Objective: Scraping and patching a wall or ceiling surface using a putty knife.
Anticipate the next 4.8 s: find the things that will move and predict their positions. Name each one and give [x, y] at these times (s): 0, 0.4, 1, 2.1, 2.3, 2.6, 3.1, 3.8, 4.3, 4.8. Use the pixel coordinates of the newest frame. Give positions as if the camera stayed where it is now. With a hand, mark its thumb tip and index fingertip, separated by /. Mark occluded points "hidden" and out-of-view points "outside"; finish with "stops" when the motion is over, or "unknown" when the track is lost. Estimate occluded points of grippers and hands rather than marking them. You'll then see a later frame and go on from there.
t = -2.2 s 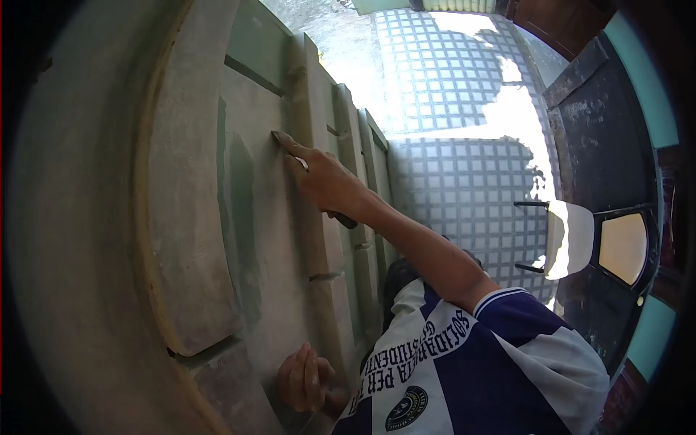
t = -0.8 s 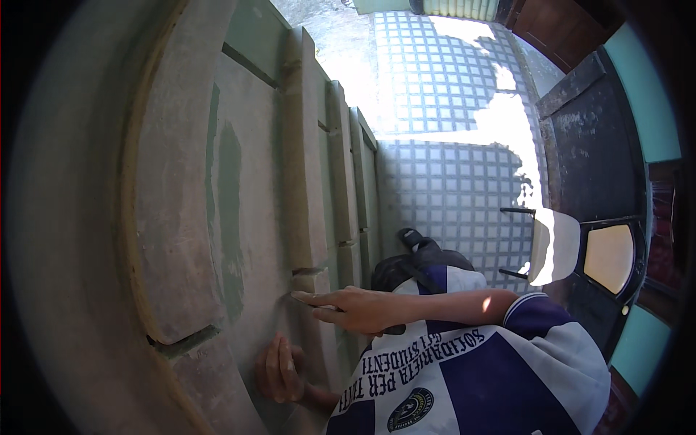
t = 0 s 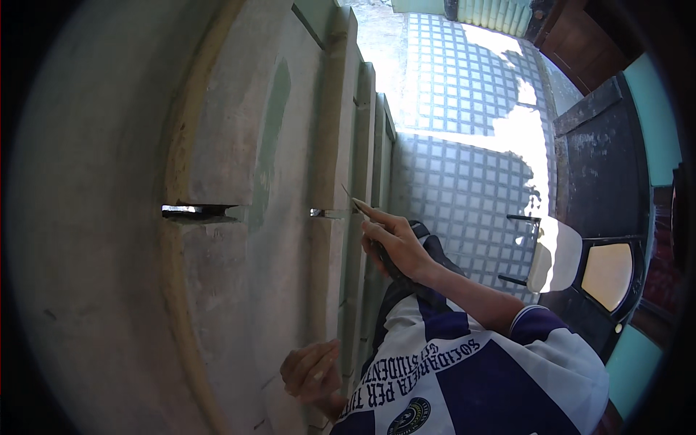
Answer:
putty knife with dark handle: [376, 237] [372, 198] [345, 135] [337, 113] [336, 106] [336, 125] [332, 153] [333, 168] [334, 140] [338, 120]
left hand: [323, 353]/[333, 353] [312, 416]/[266, 429] [263, 373]/[255, 382] [291, 342]/[280, 335] [286, 343]/[278, 336] [296, 342]/[283, 334] [292, 339]/[282, 331] [289, 346]/[282, 337] [299, 334]/[287, 328] [288, 347]/[278, 344]
right hand: [363, 225]/[354, 200] [357, 176]/[349, 154] [332, 105]/[325, 96] [326, 83]/[324, 73] [325, 77]/[322, 68] [325, 96]/[322, 85] [318, 129]/[312, 110] [316, 146]/[306, 126] [321, 112]/[318, 93] [326, 90]/[324, 82]

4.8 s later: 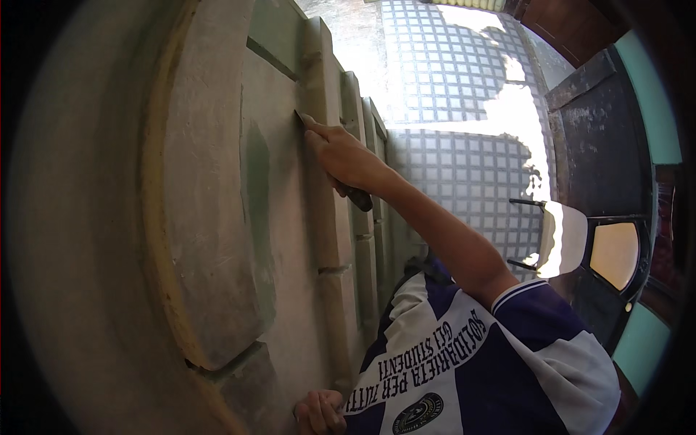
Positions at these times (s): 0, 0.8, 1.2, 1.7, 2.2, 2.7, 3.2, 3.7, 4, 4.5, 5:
putty knife with dark handle: [331, 163] [336, 146] [388, 254] [382, 297] [356, 310] [343, 308] [343, 287] [346, 275] [335, 262] [341, 241] [337, 238]
left hand: [321, 399]/[311, 394] [320, 402]/[310, 390] [327, 407]/[330, 396] outside outside [294, 431]/outside [302, 428]/[263, 433] [307, 429]/outside [309, 430]/outside [305, 433]/outside outside
right hand: [311, 133]/[307, 117] [308, 126]/[306, 113] [350, 249]/[340, 226] [360, 288]/[339, 269] [333, 300]/[319, 276] [324, 297]/[319, 267] [322, 275]/[317, 251] [317, 262]/[312, 255] [309, 239]/[313, 252] [310, 226]/[319, 240] [306, 213]/[307, 224]

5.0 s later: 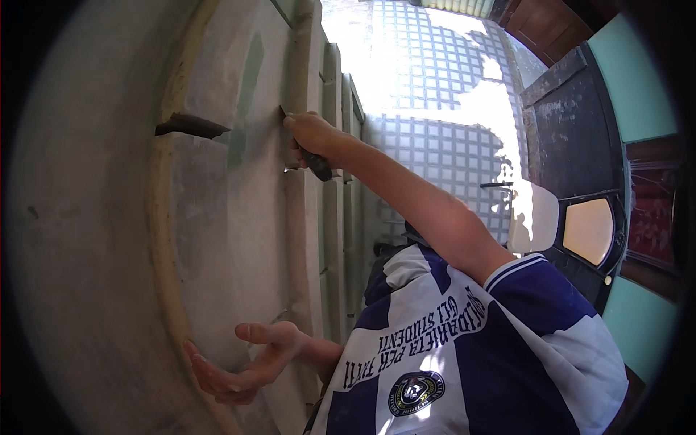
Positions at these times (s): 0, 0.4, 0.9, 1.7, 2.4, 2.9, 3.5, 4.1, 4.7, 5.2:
putty knife with dark handle: [304, 149] [316, 154] [308, 97] [336, 80] [342, 136] [336, 86] [311, 71] [297, 81] [291, 82] [297, 75]
left hand: [230, 329]/[191, 361] [289, 290]/[277, 305] [274, 251]/[277, 243] [333, 228]/[346, 222] [341, 153]/[333, 135] [334, 122]/[326, 103] [336, 253]/[318, 254] [351, 275]/[334, 295] [290, 317]/[312, 318] [296, 324]/[310, 314]
right hand: [280, 120]/[280, 135] [294, 123]/[290, 117] [294, 70]/[288, 58] [321, 68]/[305, 55] [365, 150]/[332, 142] [342, 104]/[350, 104] [295, 68]/[319, 70] [268, 88]/[296, 85] [273, 85]/[297, 82] [281, 80]/[303, 80]

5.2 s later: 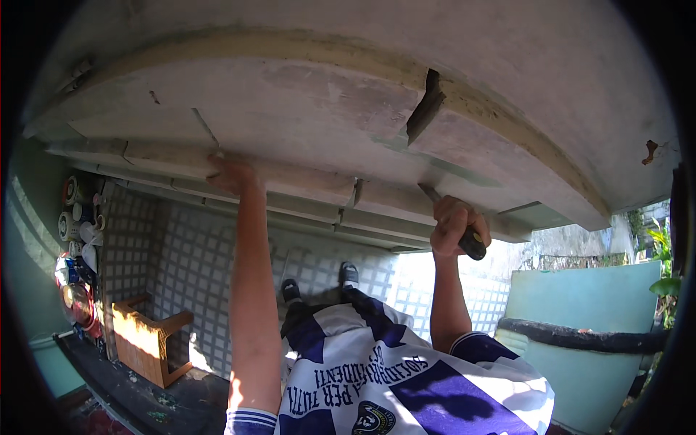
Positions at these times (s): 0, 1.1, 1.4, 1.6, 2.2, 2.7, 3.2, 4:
putty knife with dark handle: [454, 220] [449, 219] [465, 225] [473, 228] [467, 215] [472, 217] [467, 226] [498, 224]
right hand: [454, 203]/[448, 223] [460, 210]/[453, 228] [475, 220]/[464, 235] [484, 223]/[472, 238] [473, 201]/[469, 223] [474, 195]/[467, 218] [475, 210]/[466, 231] [533, 241]/[496, 226]

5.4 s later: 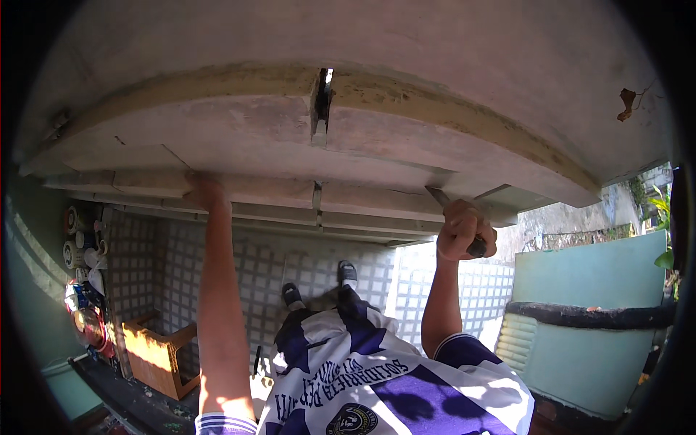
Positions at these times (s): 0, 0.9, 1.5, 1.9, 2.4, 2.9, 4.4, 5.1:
putty knife with dark handle: [457, 221] [444, 210] [481, 221] [489, 224] [517, 215] [512, 201] [513, 223] [495, 225]
left hand: [186, 167]/[190, 181] [184, 166]/[192, 181] [181, 161]/[184, 178] [283, 291]/[265, 305] [289, 344]/[270, 350] [307, 341]/[295, 343] [359, 187]/[319, 190] [365, 187]/[331, 188]
right hand: [468, 213]/[463, 234] [448, 195]/[448, 213] [472, 217]/[484, 231] [481, 214]/[486, 230] [545, 208]/[528, 228] [553, 210]/[530, 223] [520, 219]/[509, 229] [487, 219]/[490, 232]

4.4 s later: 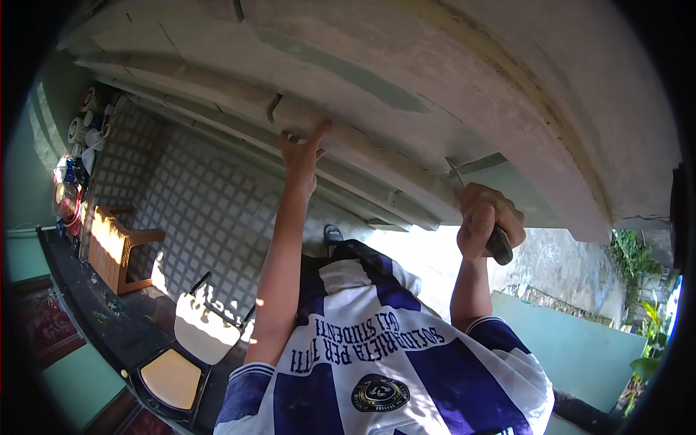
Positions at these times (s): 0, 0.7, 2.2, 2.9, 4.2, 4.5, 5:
putty knife with dark handle: [480, 210] [454, 205] [434, 198] [417, 184] [381, 194] [340, 188] [294, 158]
left hand: [328, 126]/[296, 122] [335, 129]/[308, 125] [338, 131]/[310, 126] [339, 132]/[311, 127] [264, 181]/[249, 171] [223, 246]/[210, 233] [152, 260]/[146, 248]
right hand: [488, 204]/[474, 221] [444, 190]/[447, 214] [430, 192]/[437, 217] [409, 179]/[420, 206] [364, 189]/[378, 205] [317, 179]/[331, 199] [273, 158]/[277, 152]

